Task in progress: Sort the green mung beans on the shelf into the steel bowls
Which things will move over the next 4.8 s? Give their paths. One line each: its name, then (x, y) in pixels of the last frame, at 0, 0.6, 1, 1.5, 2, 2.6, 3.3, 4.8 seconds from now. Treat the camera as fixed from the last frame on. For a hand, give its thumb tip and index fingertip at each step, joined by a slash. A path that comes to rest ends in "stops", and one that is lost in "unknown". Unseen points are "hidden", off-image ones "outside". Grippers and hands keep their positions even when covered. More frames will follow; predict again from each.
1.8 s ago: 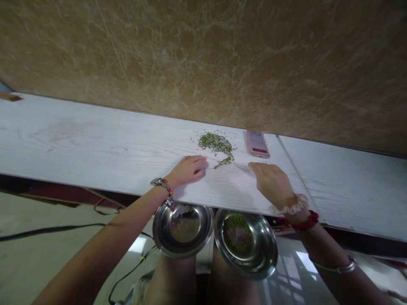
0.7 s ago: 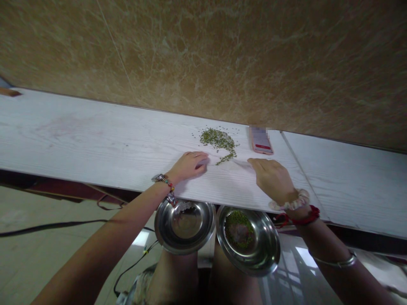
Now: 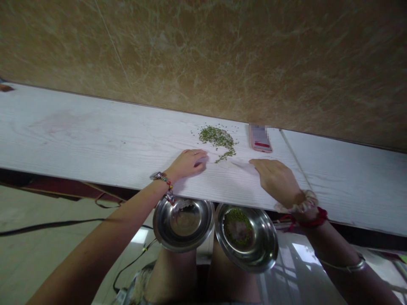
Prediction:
clear plastic scraper card: (245, 167) (246, 170) (241, 167) (241, 166) (239, 165) (238, 167) (237, 166) (233, 167)
right hand: (261, 170)/(248, 164) (262, 174)/(245, 168) (255, 170)/(242, 166) (254, 167)/(242, 163) (250, 164)/(239, 162) (252, 168)/(240, 165) (249, 169)/(238, 167) (245, 168)/(232, 165)

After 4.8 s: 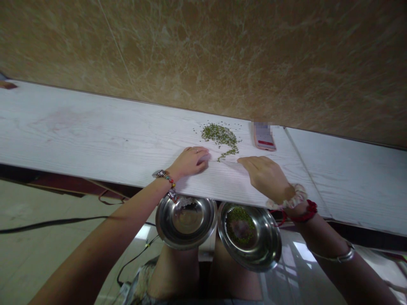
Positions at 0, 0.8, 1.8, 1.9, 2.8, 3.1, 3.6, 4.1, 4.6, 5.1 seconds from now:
clear plastic scraper card: (237, 165) (235, 165) (234, 172) (237, 171) (259, 163) (246, 168) (235, 166) (234, 169) (213, 168) (236, 165)
left hand: (205, 163)/(209, 156) (204, 162)/(209, 156) (205, 162)/(209, 156) (205, 162)/(209, 156) (205, 162)/(209, 157) (201, 162)/(206, 157) (172, 160)/(175, 152) (173, 160)/(176, 152) (172, 159)/(176, 151) (181, 245)/(185, 244)
right hand: (249, 166)/(235, 163) (246, 164)/(235, 161) (251, 175)/(237, 174) (255, 175)/(239, 174) (273, 165)/(262, 160) (256, 173)/(246, 169) (246, 169)/(236, 163) (241, 169)/(236, 169) (217, 166)/(214, 167) (240, 159)/(236, 162)

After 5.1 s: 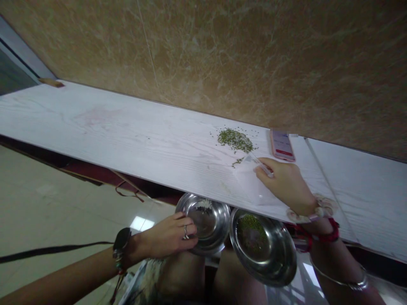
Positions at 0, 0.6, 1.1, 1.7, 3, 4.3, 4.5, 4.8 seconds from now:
clear plastic scraper card: (252, 174) (256, 184) (257, 191) stops
steel bowl with white grains: (203, 223) (200, 224) (199, 223) (198, 224) (200, 225) (200, 226) (202, 225) (195, 226)
steel bowl with green mung beans: (263, 247) (263, 247) (260, 245) (261, 247) (259, 249) (259, 252) stops
left hand: (191, 247)/(195, 247) (193, 245)/(190, 249) (193, 243)/(193, 244) (188, 246)/(195, 244) (205, 244)/(203, 245) (210, 266)/(212, 239) (208, 260)/(211, 234) (185, 251)/(201, 245)
right hand: (258, 169)/(253, 172) (258, 198)/(247, 191) (237, 278)/(230, 260) (238, 268)/(235, 262) (240, 260)/(239, 259) (237, 269)/(241, 261) (248, 243)/(248, 241) (244, 239)/(243, 237)

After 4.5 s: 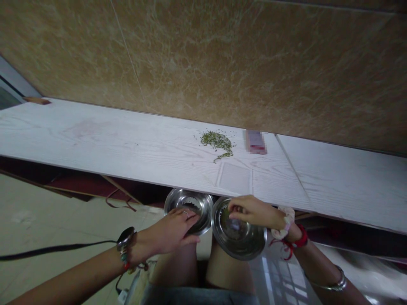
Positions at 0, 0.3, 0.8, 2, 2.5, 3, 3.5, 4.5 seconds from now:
steel bowl with white grains: (189, 211) (185, 216) (180, 215) (181, 217) (181, 222) (182, 222) (183, 219) (186, 214)
left hand: (196, 240)/(198, 219) (177, 239)/(192, 233) (171, 239)/(185, 232) (171, 236)/(185, 230) (175, 241)/(186, 234) (175, 243)/(184, 240) (176, 239)/(185, 237) (178, 233)/(189, 230)
right hand: (226, 217)/(228, 218) (224, 216)/(224, 216) (214, 230)/(214, 225) (221, 225)/(219, 222) (220, 222)/(218, 221) (221, 227)/(219, 225) (220, 227)/(218, 225) (224, 223)/(221, 224)

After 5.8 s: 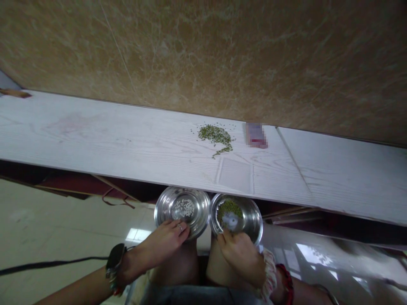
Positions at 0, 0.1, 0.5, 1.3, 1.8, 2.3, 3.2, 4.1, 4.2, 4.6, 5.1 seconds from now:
clear plastic scraper card: (235, 175) (235, 175) (235, 175) (235, 175) (235, 175) (235, 175) (235, 175) (235, 175) (237, 176) (242, 174) (222, 169)
left hand: (176, 234)/(188, 230) (176, 234)/(189, 230) (178, 233)/(187, 229) (176, 232)/(187, 230) (182, 235)/(192, 223) (184, 234)/(193, 228) (189, 246)/(193, 224) (182, 161)/(181, 155) (187, 160)/(183, 151) (180, 160)/(180, 151) (178, 161)/(179, 152)
right hand: (225, 239)/(222, 244) (226, 238)/(223, 244) (229, 236)/(226, 239) (230, 242)/(228, 248) (221, 252)/(227, 239) (221, 228)/(229, 224) (221, 220)/(227, 220) (237, 192)/(228, 186) (239, 191)/(230, 187) (250, 178)/(240, 170) (227, 172)/(224, 169)

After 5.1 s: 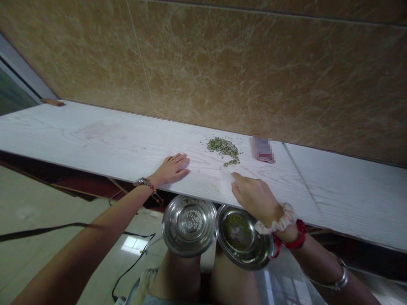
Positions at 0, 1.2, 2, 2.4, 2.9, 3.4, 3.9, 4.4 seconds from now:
clear plastic scraper card: (231, 180) (217, 178) (194, 202) (226, 167) (243, 166) (237, 168) stops
left hand: (187, 170)/(188, 162) (188, 170)/(188, 162) (187, 170)/(187, 162) (187, 170)/(188, 163) (195, 159)/(197, 154) stops
right hand: (235, 184)/(232, 181) (225, 176)/(220, 174) (203, 207)/(198, 206) (236, 169)/(228, 164) (249, 165)/(242, 163) (246, 170)/(238, 169) stops

